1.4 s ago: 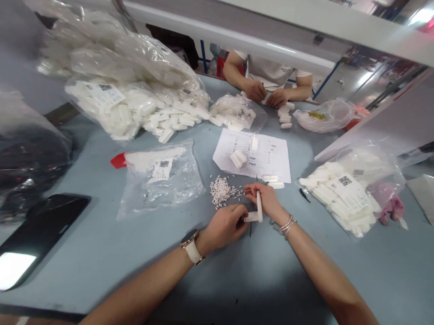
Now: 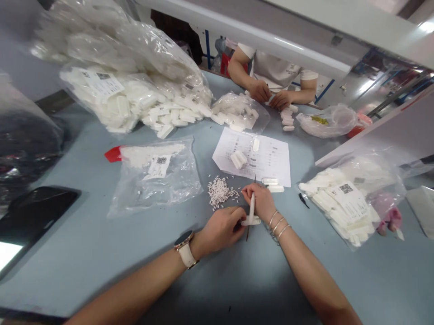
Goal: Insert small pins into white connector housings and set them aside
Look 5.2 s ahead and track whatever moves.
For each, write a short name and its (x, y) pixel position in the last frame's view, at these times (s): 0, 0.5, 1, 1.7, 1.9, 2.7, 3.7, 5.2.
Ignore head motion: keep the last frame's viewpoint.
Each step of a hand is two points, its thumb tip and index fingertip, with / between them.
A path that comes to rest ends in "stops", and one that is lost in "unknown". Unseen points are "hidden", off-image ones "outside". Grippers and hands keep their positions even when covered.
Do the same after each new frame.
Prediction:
white connector housing: (250, 221) (250, 221) (248, 216) (240, 202) (241, 201) (238, 203) (238, 203) (242, 203)
white-handled pick tool: (252, 205) (251, 206) (260, 208) (261, 212) (263, 210) (257, 220) (257, 228) (293, 194)
left hand: (240, 224)/(243, 225) (240, 223)/(242, 225) (242, 220)/(244, 217) (235, 207)/(235, 203) stops
right hand: (244, 192)/(247, 198) (241, 193)/(245, 200) (248, 193)/(257, 200) (252, 202)/(259, 204) (255, 200)/(260, 202) (244, 203)/(254, 211) (245, 205)/(241, 209) (278, 180)/(290, 186)

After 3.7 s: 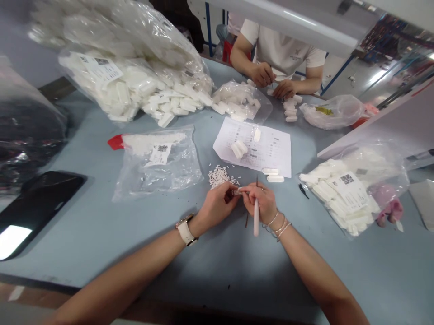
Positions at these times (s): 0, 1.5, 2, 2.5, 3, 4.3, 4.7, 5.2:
white-handled pick tool: (256, 215) (293, 184) (291, 183) (294, 183) (296, 185) (295, 179) (261, 199) (267, 200)
right hand: (245, 193)/(241, 197) (278, 171)/(290, 177) (279, 170)/(290, 176) (278, 182)/(292, 181) (278, 178)/(292, 179) (285, 165)/(294, 175) (251, 187)/(256, 191) (247, 187)/(261, 191)

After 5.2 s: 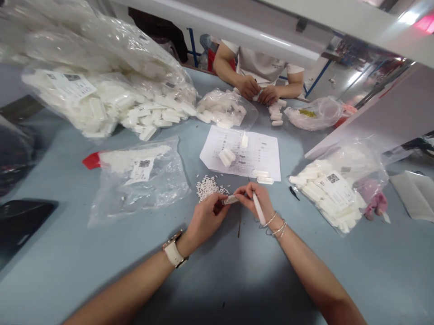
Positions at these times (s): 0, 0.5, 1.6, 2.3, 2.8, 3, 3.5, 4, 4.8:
white-handled pick tool: (258, 207) (250, 215) (247, 209) (244, 199) (253, 198) (252, 208) (247, 213) (248, 210) (246, 209)
left hand: (227, 204)/(227, 201) (226, 205)/(227, 202) (227, 208)/(229, 208) (228, 208)/(229, 209) (228, 207)/(228, 205) (229, 206)/(227, 204) (228, 206)/(228, 205) (227, 206)/(228, 205) (226, 207)/(226, 211)
right hand: (237, 195)/(251, 197) (230, 199)/(244, 206) (239, 193)/(233, 196) (238, 188)/(245, 192) (238, 187)/(251, 192) (236, 194)/(250, 200) (230, 201)/(246, 205) (230, 203)/(245, 202) (227, 208)/(243, 201)

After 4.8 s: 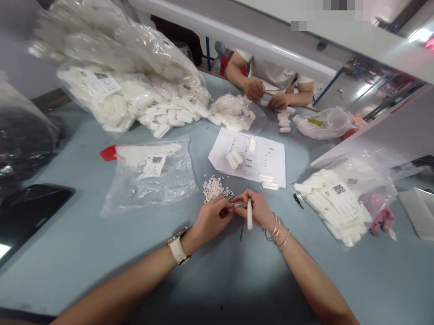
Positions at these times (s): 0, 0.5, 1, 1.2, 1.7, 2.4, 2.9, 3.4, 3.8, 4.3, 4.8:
white connector housing: (235, 207) (235, 207) (248, 236) (247, 233) (239, 209) (236, 205) (236, 203) (235, 203) (235, 204) (235, 205) (240, 212)
white-handled pick tool: (250, 213) (251, 215) (247, 216) (247, 214) (263, 206) (262, 214) (256, 219) (253, 220) (253, 218) (256, 211) (258, 209)
left hand: (230, 209)/(230, 213) (231, 211)/(229, 213) (238, 238)/(239, 243) (237, 234)/(239, 239) (234, 214)/(232, 213) (233, 209)/(231, 207) (232, 208)/(231, 208) (230, 209)/(230, 212) (232, 209)/(231, 212) (232, 209)/(231, 209) (232, 217)/(232, 218)
right hand: (231, 210)/(247, 204) (232, 208)/(249, 205) (234, 201)/(244, 208) (234, 200)/(243, 207) (243, 195)/(258, 197) (243, 200)/(259, 203) (241, 204)/(252, 210) (241, 203)/(251, 209) (241, 202)/(251, 207) (238, 201)/(253, 202) (240, 196)/(253, 199)

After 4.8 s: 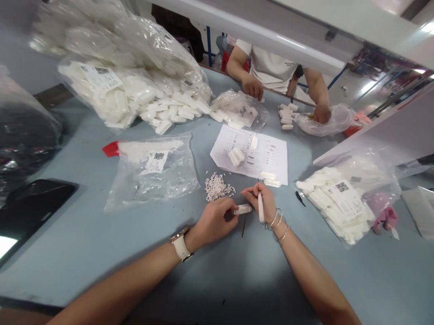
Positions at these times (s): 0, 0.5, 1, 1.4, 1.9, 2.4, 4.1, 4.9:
white connector housing: (242, 209) (245, 219) (239, 202) (237, 203) (238, 203) (237, 203) hidden (235, 204)
white-handled pick tool: (260, 206) (248, 209) (268, 206) (263, 208) (262, 208) (260, 205) hidden (245, 196)
left hand: (234, 214)/(234, 214) (236, 221)/(237, 222) (234, 207)/(233, 207) (235, 207)/(233, 207) (235, 207)/(234, 208) (235, 208)/(234, 209) (264, 202)/(271, 188) (233, 208)/(232, 206)
right hand: (243, 193)/(255, 197) (237, 195)/(246, 201) (246, 197)/(261, 197) (243, 199)/(258, 199) stops

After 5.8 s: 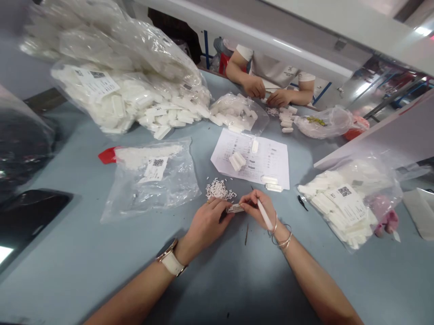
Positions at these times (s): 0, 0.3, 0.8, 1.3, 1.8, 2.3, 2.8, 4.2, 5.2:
white-handled pick tool: (264, 213) (262, 213) (261, 209) (253, 211) (250, 216) (250, 214) (265, 213) (250, 227) (252, 231)
right hand: (241, 204)/(255, 204) (240, 205)/(254, 203) (240, 201)/(252, 201) (244, 198)/(249, 204) (240, 199)/(242, 205) (242, 196)/(243, 203) (247, 199)/(260, 201) (246, 205)/(241, 214) (246, 208)/(236, 202)

